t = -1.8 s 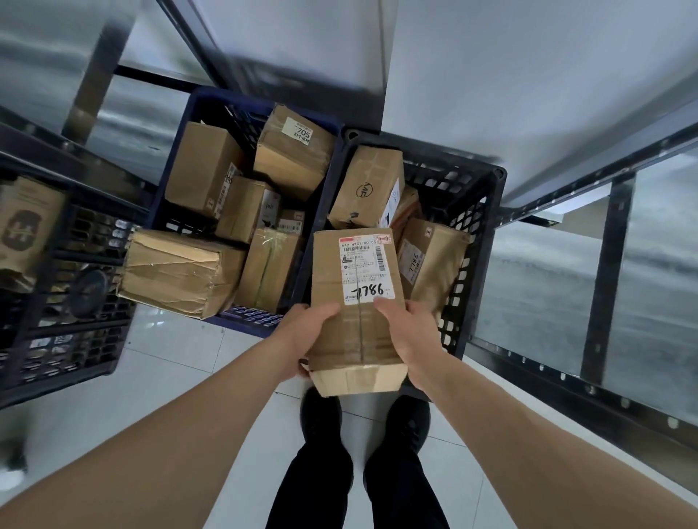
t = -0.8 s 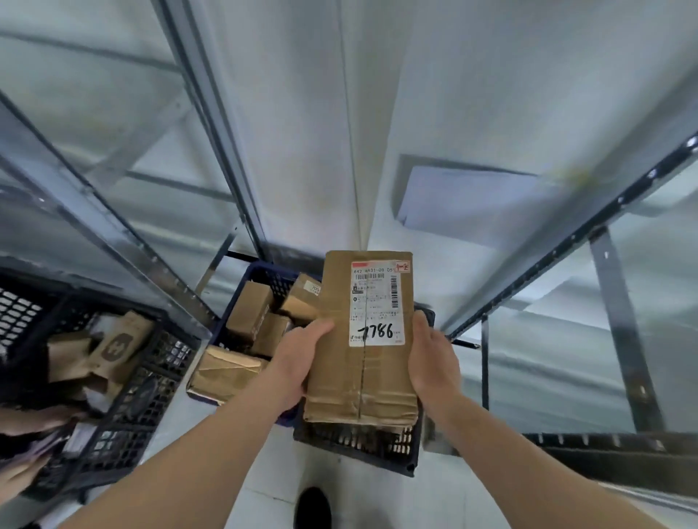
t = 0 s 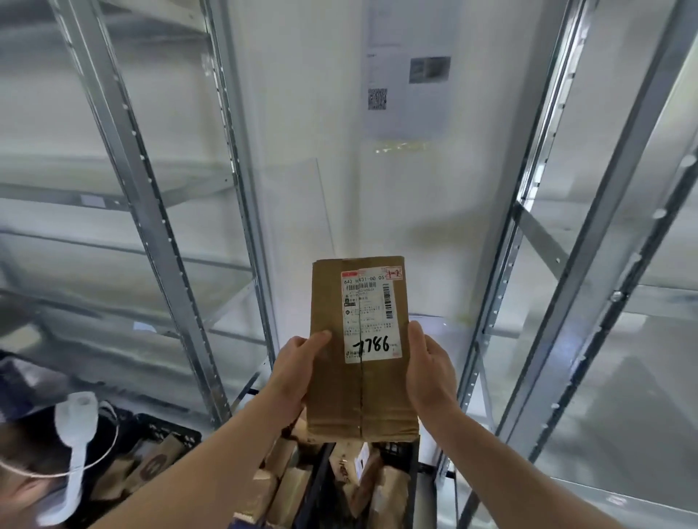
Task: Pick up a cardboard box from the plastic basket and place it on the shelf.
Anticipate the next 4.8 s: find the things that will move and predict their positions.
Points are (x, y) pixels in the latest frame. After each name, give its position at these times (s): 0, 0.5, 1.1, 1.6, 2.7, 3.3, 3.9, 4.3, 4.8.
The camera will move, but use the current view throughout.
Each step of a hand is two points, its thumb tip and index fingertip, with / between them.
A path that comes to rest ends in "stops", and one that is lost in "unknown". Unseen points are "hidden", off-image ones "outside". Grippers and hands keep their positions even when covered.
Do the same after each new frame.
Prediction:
tall cardboard box with red-and-white 7786 label: (361, 348) (375, 326) (452, 425) hidden hidden hidden hidden hidden outside
left hand: (333, 330)/(328, 345) (326, 294)/(331, 309) (352, 347)/(374, 371) outside unknown
right hand: (417, 323)/(390, 339) (460, 301)/(421, 317) outside/(552, 405) unknown

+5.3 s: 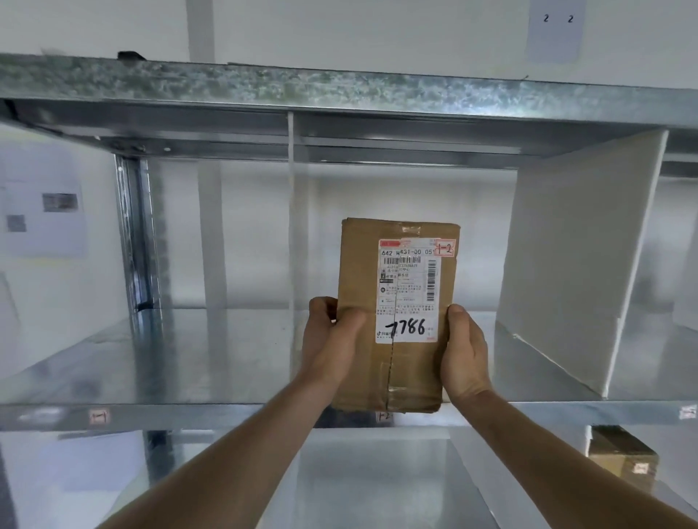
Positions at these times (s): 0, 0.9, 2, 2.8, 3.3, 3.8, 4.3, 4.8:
tall cardboard box with red-and-white 7786 label: (395, 315) (385, 303) (384, 297) (384, 297) hidden hidden hidden hidden
left hand: (359, 306)/(348, 306) (357, 298)/(348, 294) (379, 343)/(340, 317) outside outside outside outside outside
right hand: (457, 305)/(425, 317) (436, 296)/(414, 304) (457, 335)/(464, 309) outside outside outside outside outside

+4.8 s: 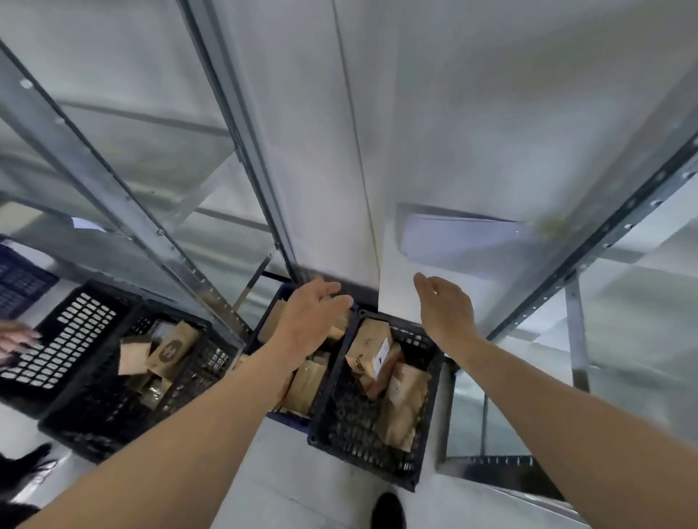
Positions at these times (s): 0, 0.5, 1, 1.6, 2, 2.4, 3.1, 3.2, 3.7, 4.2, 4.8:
small cardboard box with 040563 label: (370, 347) (370, 347) (370, 347) (372, 342) (374, 345) (378, 344) (379, 355) (379, 353) (380, 341) (384, 316) (394, 339)
left hand: (348, 296)/(340, 281) (357, 326)/(345, 321) (361, 352)/(354, 345) (364, 344)/(362, 340) (365, 330)/(371, 323) (365, 335)/(359, 326) (373, 346)/(372, 333) (370, 350)/(366, 337) (365, 333)/(375, 315) (361, 305)/(376, 280) (346, 383)/(371, 310)
right hand: (420, 274)/(419, 300) (407, 318)/(403, 335) (374, 353)/(388, 357) (375, 346)/(372, 355) (385, 341)/(385, 344) (381, 348)/(393, 344) (382, 353)/(390, 343) (381, 356)/(390, 340) (385, 332)/(395, 323) (393, 315)/(404, 298) (421, 382)/(449, 320)

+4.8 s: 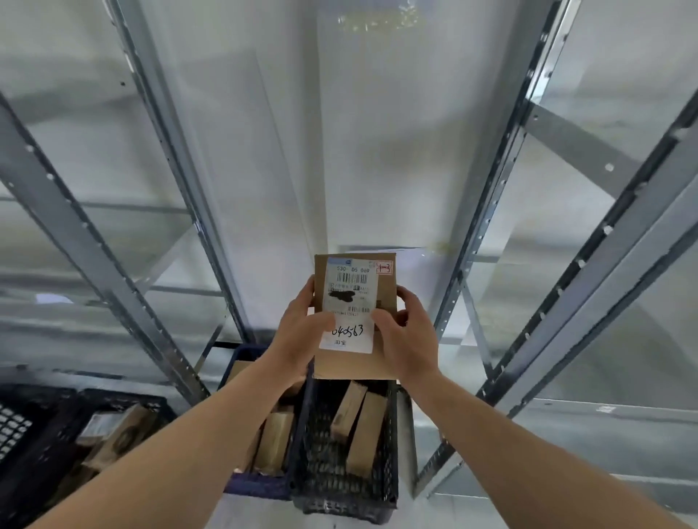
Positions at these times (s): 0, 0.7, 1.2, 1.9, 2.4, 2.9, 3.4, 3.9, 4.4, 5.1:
small cardboard box with 040563 label: (354, 316) (399, 369) outside hidden hidden hidden hidden hidden outside outside
left hand: (331, 328)/(340, 276) (353, 406)/(379, 294) unknown
right hand: (376, 313)/(385, 284) (455, 378)/(474, 301) unknown

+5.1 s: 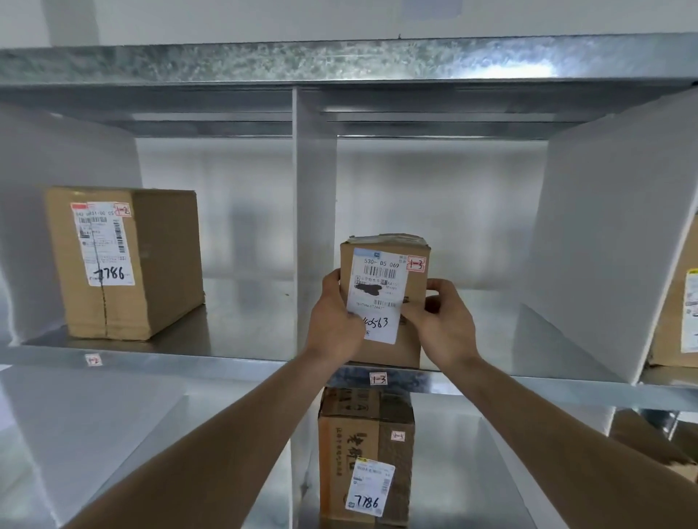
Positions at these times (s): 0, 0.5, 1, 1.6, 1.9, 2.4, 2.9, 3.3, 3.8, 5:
left hand: (349, 318)/(344, 273) (349, 314)/(339, 268) (394, 326)/(358, 274) (249, 410)/(248, 361) outside outside outside outside outside outside
right hand: (404, 301)/(416, 283) (398, 297)/(410, 278) (405, 298)/(441, 275) (281, 372)/(286, 364) outside/(48, 366) outside outside outside outside outside

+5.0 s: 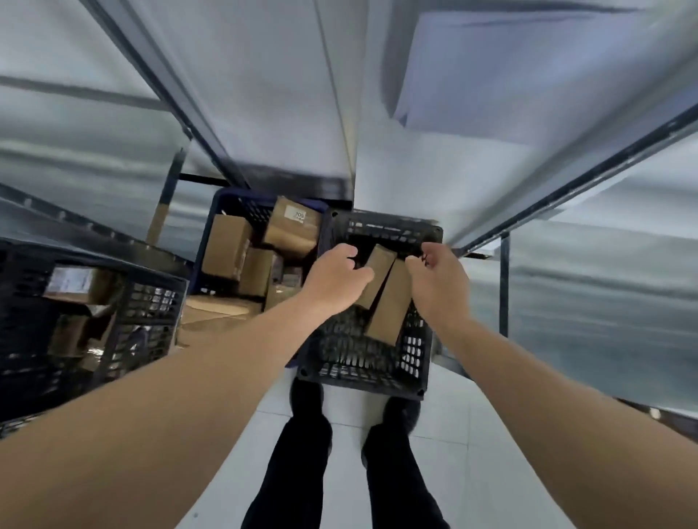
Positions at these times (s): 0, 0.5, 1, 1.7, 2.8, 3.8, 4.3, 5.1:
long taped cardboard box with white 7786 label: (393, 301) (393, 301) (376, 301) (377, 303) (390, 282) (383, 292) (361, 328) (367, 324)
left hand: (370, 267)/(355, 245) (383, 300)/(372, 294) (369, 289)/(358, 289) (379, 306)/(356, 288) (354, 258)/(366, 269) (365, 279)/(362, 277) (369, 325)/(377, 297) (380, 272)/(371, 272)
right hand: (413, 254)/(422, 239) (394, 300)/(405, 298) (379, 304)/(382, 300) (395, 303)/(388, 304) (413, 288)/(402, 294) (407, 281)/(390, 299) (380, 321)/(379, 280) (378, 328)/(374, 295)

